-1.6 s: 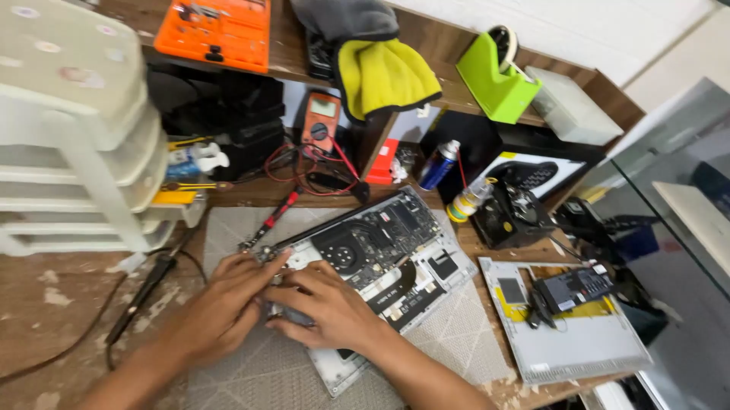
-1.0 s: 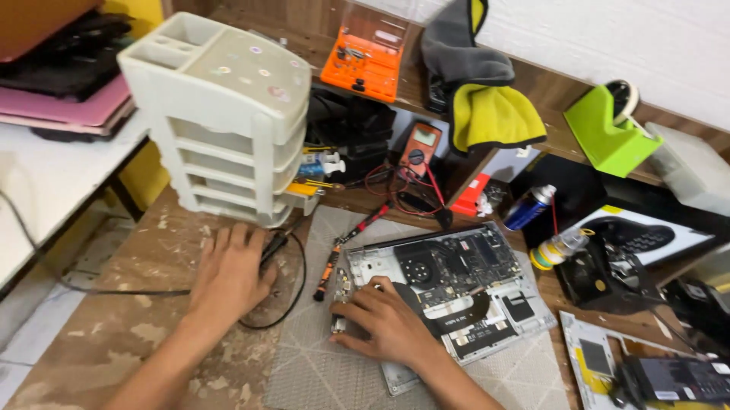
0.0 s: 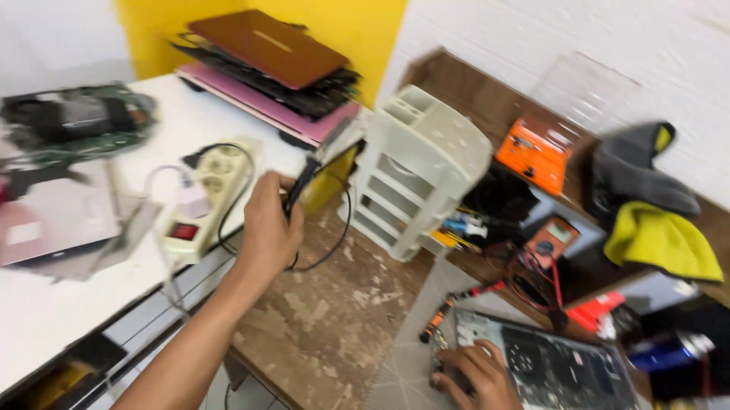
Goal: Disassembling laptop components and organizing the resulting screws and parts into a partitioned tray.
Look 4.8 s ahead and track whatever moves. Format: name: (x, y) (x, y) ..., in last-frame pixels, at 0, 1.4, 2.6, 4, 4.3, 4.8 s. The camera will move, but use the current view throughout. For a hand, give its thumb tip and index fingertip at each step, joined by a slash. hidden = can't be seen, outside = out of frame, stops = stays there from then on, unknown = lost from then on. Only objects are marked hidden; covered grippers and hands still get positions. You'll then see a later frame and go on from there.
black soldering iron: (302, 182) hidden hidden (201, 154) stops
translucent partitioned screw box: outside outside outside (347, 270) (346, 274) (356, 273)
left hand: (291, 203)/(293, 189) outside outside (352, 325)/(316, 249) (365, 338)/(373, 282) (369, 314)/(378, 269)
right hand: (434, 373)/(439, 357) outside outside (399, 282)/(406, 272) (404, 283)/(406, 276) (421, 272)/(407, 283)

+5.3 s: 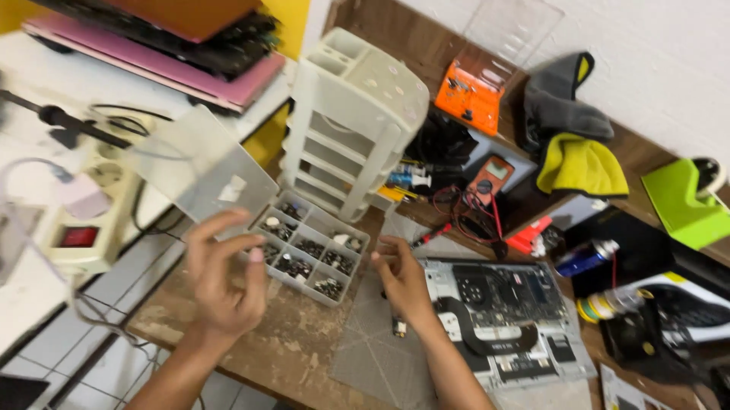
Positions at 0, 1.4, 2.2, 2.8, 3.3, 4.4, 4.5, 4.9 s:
orange and black screwdriver: hidden (408, 244) (402, 258) (397, 268) hidden hidden hidden hidden
small narrow circuit board with ports: (399, 325) (399, 325) (399, 325) (397, 311) (400, 312) (398, 306) stops
left hand: (259, 248)/(261, 239) (412, 272)/(412, 277) (393, 270)/(399, 257) (401, 271)/(401, 258) (395, 272)/(400, 257) (393, 284)/(405, 253) (392, 281)/(402, 246) (398, 278)/(401, 246)
right hand: (376, 256)/(381, 240) (414, 300)/(415, 297) (407, 313)/(410, 301) (398, 329)/(401, 285) (399, 331)/(409, 290) (403, 322)/(405, 286) (414, 305)/(416, 281) (484, 234)/(481, 220)

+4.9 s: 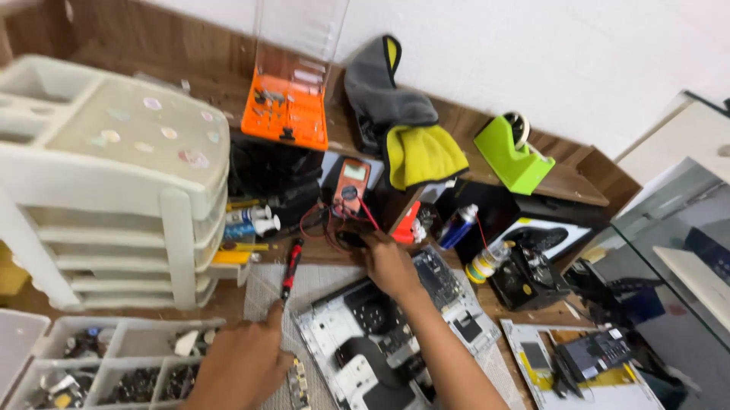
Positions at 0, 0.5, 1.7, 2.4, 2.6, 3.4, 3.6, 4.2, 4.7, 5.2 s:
orange and black screwdriver: hidden hidden (276, 327) (297, 312) (296, 306) (304, 323) (302, 321) (304, 323) (303, 324) (308, 331)
small black brush: hidden hidden (334, 326) (331, 331) (330, 333) (326, 345) (325, 345) (332, 346) (329, 348) (324, 354)
left hand: (286, 356)/(279, 311) (281, 348)/(278, 300) (285, 334)/(292, 284) (299, 330)/(300, 281) (297, 332)/(317, 319) (314, 348)/(313, 348) (309, 344)/(309, 349) (314, 346)/(312, 348) (315, 351)/(314, 348) (320, 358)/(315, 350)
right hand: (367, 251)/(360, 236) (375, 241)/(365, 234) (362, 331)/(350, 315) (356, 343)/(356, 341) (347, 348)/(354, 341) (349, 353)/(347, 346) (342, 356)/(345, 342) (348, 352)/(347, 343) (347, 355)/(349, 350) (352, 363)/(351, 344)

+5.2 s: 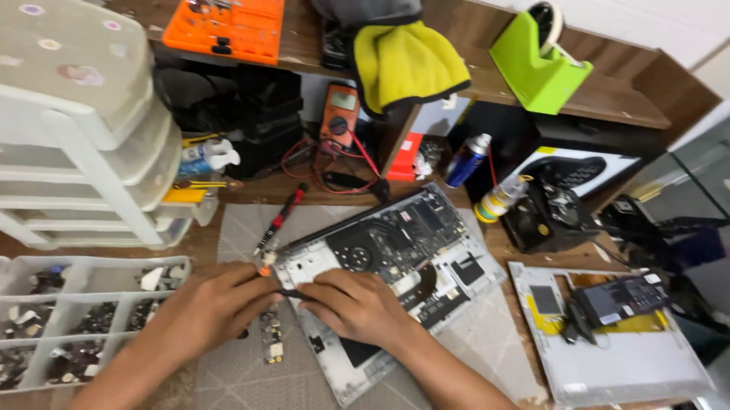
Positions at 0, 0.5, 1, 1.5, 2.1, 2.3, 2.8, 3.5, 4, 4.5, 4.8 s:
orange and black screwdriver: (263, 271) (272, 278) (214, 269) (213, 266) (314, 291) (377, 271) (364, 275) (369, 274) stops
small black brush: (292, 294) (320, 263) (286, 273) (260, 243) (245, 246) stops
black flat ribbon cable: (417, 290) (417, 290) (417, 290) (417, 290) (417, 290) (417, 290) (360, 304) (364, 300) stops
left hand: (277, 299)/(273, 290) (288, 290)/(295, 274) (229, 289)/(238, 284) (229, 283)/(241, 275) (319, 310)/(307, 278) (322, 294)/(325, 280) (320, 308)/(324, 281) (309, 296)/(316, 289) (309, 305)/(318, 303) (309, 300)/(318, 294) (311, 307)/(318, 303)
right hand: (302, 305)/(302, 286) (339, 272)/(334, 266) (306, 277)/(296, 280) (279, 242)/(267, 246) (334, 263)/(323, 259) (396, 243)/(378, 243) (345, 283)/(343, 264) (357, 280)/(356, 268) (354, 281)/(363, 280) (356, 277)/(369, 282) (354, 277)/(370, 284)

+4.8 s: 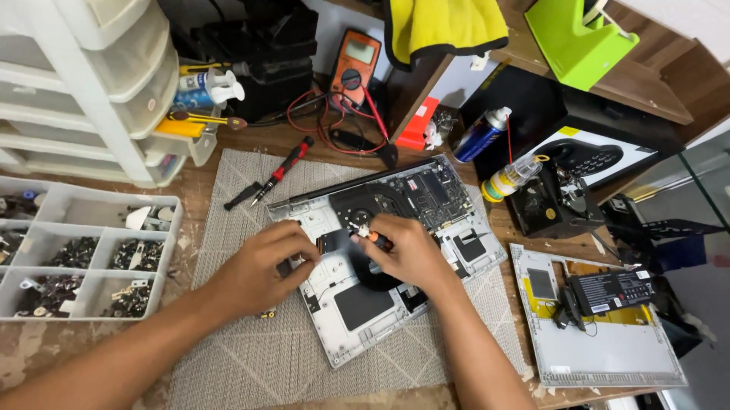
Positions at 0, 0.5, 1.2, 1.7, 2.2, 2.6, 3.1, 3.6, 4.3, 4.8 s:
orange and black screwdriver: (373, 237) (393, 252) (394, 227) (395, 209) (366, 207) (375, 217) (385, 209) (381, 211) (360, 213) (340, 234)
small narrow circuit board with ports: (268, 313) (268, 313) (268, 313) (268, 313) (268, 313) (268, 313) (268, 313) (268, 313) (268, 313) (263, 281)
black flat ribbon cable: (360, 262) (364, 272) (364, 271) (364, 270) (357, 261) (358, 259) (358, 258) (358, 254) (349, 256) (339, 259)
left hand: (310, 268)/(318, 264) (361, 369)/(326, 397) (424, 322)/(429, 329) (324, 268)/(322, 230) (323, 273)/(328, 245) (328, 267)/(322, 250) (327, 266)/(320, 250) (324, 260)/(319, 245) (290, 233)/(304, 217) (276, 324)/(266, 231)
right hand: (356, 242)/(372, 250) (351, 245)/(376, 251) (360, 246)/(372, 245) (373, 226)/(373, 223) (368, 230)/(359, 218) (372, 237)/(357, 229) (384, 230)/(368, 220) (381, 231)/(367, 219) (359, 240)/(354, 222) (348, 251)/(343, 243)

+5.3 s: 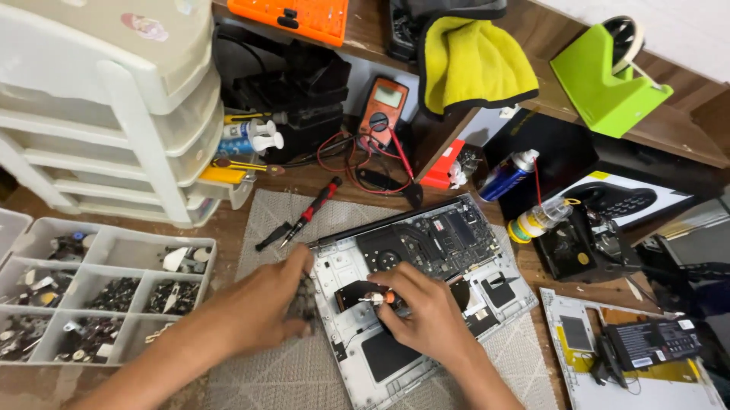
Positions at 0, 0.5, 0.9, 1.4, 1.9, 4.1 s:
orange and black screwdriver: (388, 297) (392, 298) (314, 377) outside stops
small narrow circuit board with ports: (305, 300) (273, 243) (238, 228) (235, 228) (233, 244) (240, 234)
black flat ribbon cable: (367, 293) (382, 322) (357, 395) stops
left hand: (309, 341)/(310, 287) (287, 273)/(279, 211) (271, 244)/(258, 188) (269, 245)/(262, 192) (257, 245)/(268, 197) (263, 247)/(281, 201)
right hand: (381, 296)/(369, 287) (374, 296)/(378, 283) (314, 322)/(318, 322) (264, 300)/(275, 303) (293, 278)/(308, 294) (348, 292)/(316, 294)

